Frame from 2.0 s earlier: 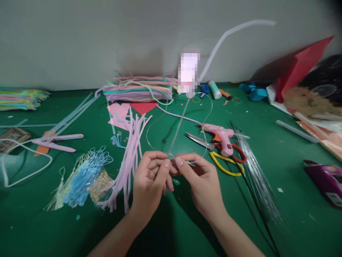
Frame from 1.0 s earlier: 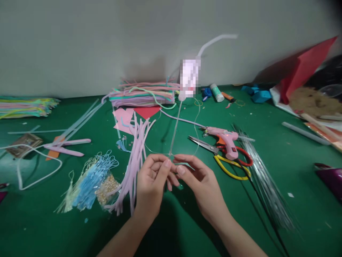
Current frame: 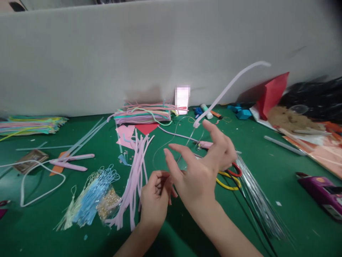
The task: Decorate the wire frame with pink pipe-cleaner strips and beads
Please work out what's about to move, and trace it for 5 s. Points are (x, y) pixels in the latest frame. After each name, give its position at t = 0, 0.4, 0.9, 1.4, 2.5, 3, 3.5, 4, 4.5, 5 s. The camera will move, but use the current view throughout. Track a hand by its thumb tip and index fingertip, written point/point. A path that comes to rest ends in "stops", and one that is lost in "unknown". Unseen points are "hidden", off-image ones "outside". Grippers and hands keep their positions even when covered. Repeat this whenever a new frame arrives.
wire frame with pink pipe cleaner attached: (189, 141) (179, 144) (178, 142) (170, 140) (165, 140) (168, 139) (174, 141) (176, 141) (162, 139) (169, 140)
left hand: (174, 175)/(170, 178) (172, 172)/(168, 177) (169, 172)/(167, 177) (165, 169)/(163, 173) (164, 170)/(163, 175) (163, 170)/(161, 174) (166, 176)/(162, 176) (168, 177)/(163, 177) (160, 169)/(159, 172) (164, 171)/(162, 174)
right hand: (172, 150)/(171, 148) (186, 179)/(181, 178) (235, 185)/(227, 189) unknown

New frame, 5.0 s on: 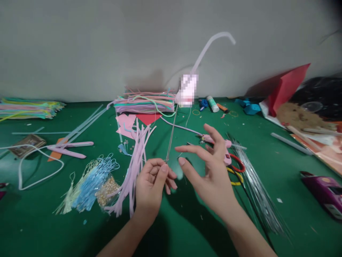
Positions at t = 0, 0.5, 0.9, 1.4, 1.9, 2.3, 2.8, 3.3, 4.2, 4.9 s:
wire frame with pink pipe cleaner attached: (173, 130) (177, 129) (182, 127) (177, 129) (180, 128) (178, 127) (179, 128) (186, 131) (195, 136) (207, 142)
left hand: (167, 163)/(164, 165) (170, 164)/(169, 167) (170, 165)/(170, 168) (168, 164)/(168, 168) (168, 164)/(168, 167) (168, 164)/(168, 168) (168, 165)/(167, 168) (174, 166)/(170, 169) (170, 171)/(170, 170) (171, 173)/(173, 171)
right hand: (180, 159)/(177, 152) (175, 153)/(170, 158) (177, 155)/(172, 160) (175, 158)/(168, 157) (178, 158)/(169, 158) (171, 161)/(169, 162) (176, 167)/(173, 156) (175, 163)/(174, 163) (177, 163)/(177, 163) (177, 162)/(178, 165)

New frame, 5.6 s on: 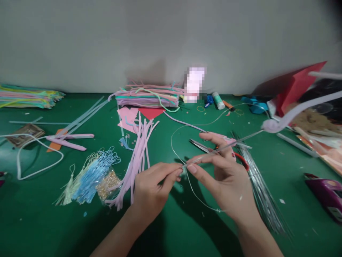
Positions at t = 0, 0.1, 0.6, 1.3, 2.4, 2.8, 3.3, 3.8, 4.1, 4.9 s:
wire frame with pink pipe cleaner attached: (227, 146) (227, 147) (219, 142) (214, 143) (184, 128) (193, 126) (190, 123) (191, 127) (189, 128) (181, 137)
left hand: (177, 169)/(184, 169) (177, 169)/(184, 169) (182, 172)/(184, 175) (189, 178)/(190, 183) (184, 166)/(183, 170) (185, 167)/(186, 169) (184, 168)/(185, 170) (175, 167)/(176, 161) (173, 165)/(178, 168) (169, 161)/(170, 164)
right hand: (188, 165)/(190, 168) (188, 166)/(190, 169) (187, 163)/(189, 164) (191, 169)/(188, 164) (187, 167)/(183, 160) (181, 162)/(180, 163) (179, 169)/(180, 161) (184, 162)/(186, 162) (183, 164)/(185, 164) (179, 167)/(178, 167)

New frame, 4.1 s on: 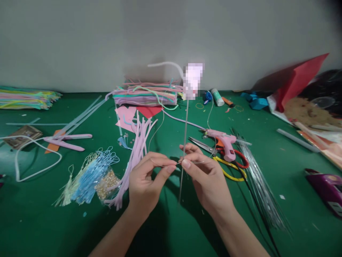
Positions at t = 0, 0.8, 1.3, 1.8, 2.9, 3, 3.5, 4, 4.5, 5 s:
wire frame with pink pipe cleaner attached: (186, 126) (178, 135) (180, 135) (179, 137) (179, 138) (180, 139) (179, 141) (182, 141) (181, 142) (175, 128)
left hand: (171, 164)/(176, 167) (166, 160)/(168, 163) (174, 164)/(177, 162) (173, 166)/(176, 168) (185, 175)/(184, 182) (185, 175)/(186, 183) (186, 178)/(186, 187) (186, 178)/(185, 185) (186, 177)/(185, 187) (184, 170)/(180, 174)
right hand: (181, 163)/(183, 163) (177, 166)/(176, 166) (181, 162)/(178, 169) (179, 167)/(177, 173) (179, 166)/(181, 163) (180, 166)/(181, 164) (182, 166)/(181, 166) (182, 167)/(184, 166) (182, 168)/(182, 168) (178, 167)/(177, 162)

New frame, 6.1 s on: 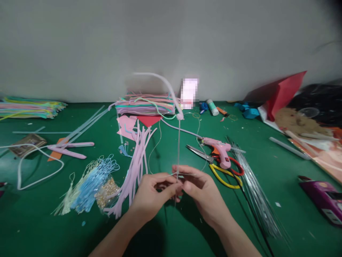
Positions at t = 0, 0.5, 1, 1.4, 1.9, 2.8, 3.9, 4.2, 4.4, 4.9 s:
wire frame with pink pipe cleaner attached: (179, 146) (186, 192) (176, 185) (178, 178) (180, 176) (176, 170) (174, 174) (174, 175) stops
left hand: (185, 187)/(183, 192) (171, 242)/(169, 247) (186, 160)/(183, 157) (190, 157)/(187, 155) (190, 155)/(181, 150) (179, 150)/(179, 150) (181, 151)/(177, 145) (181, 155)/(177, 145) (181, 155)/(175, 146) (176, 157)/(169, 166)
right hand: (185, 183)/(178, 169) (192, 170)/(193, 173) (179, 163)/(179, 165) (187, 162)/(183, 159) (182, 146)/(184, 150) (179, 147)/(176, 149) (182, 151)/(180, 148) (177, 153)/(177, 152) (179, 152)/(178, 151) (213, 155)/(212, 153)

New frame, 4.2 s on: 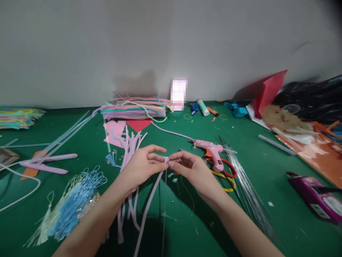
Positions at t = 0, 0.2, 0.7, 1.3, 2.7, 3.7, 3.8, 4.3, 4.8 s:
scissors with red and yellow handles: (215, 167) (215, 167) (215, 167) (210, 166) (206, 184) (203, 177) (203, 177) (202, 176) (197, 176)
left hand: (172, 165)/(167, 153) (171, 165)/(165, 153) (166, 166)/(160, 177) (163, 164)/(157, 175) (157, 165)/(154, 172) stops
right hand: (167, 163)/(168, 160) (169, 162)/(169, 159) (206, 160)/(204, 157) (220, 177)/(214, 169) (212, 185)/(218, 181) (205, 178)/(214, 175) (204, 177)/(215, 173) (206, 175)/(215, 172) (205, 173)/(210, 173)

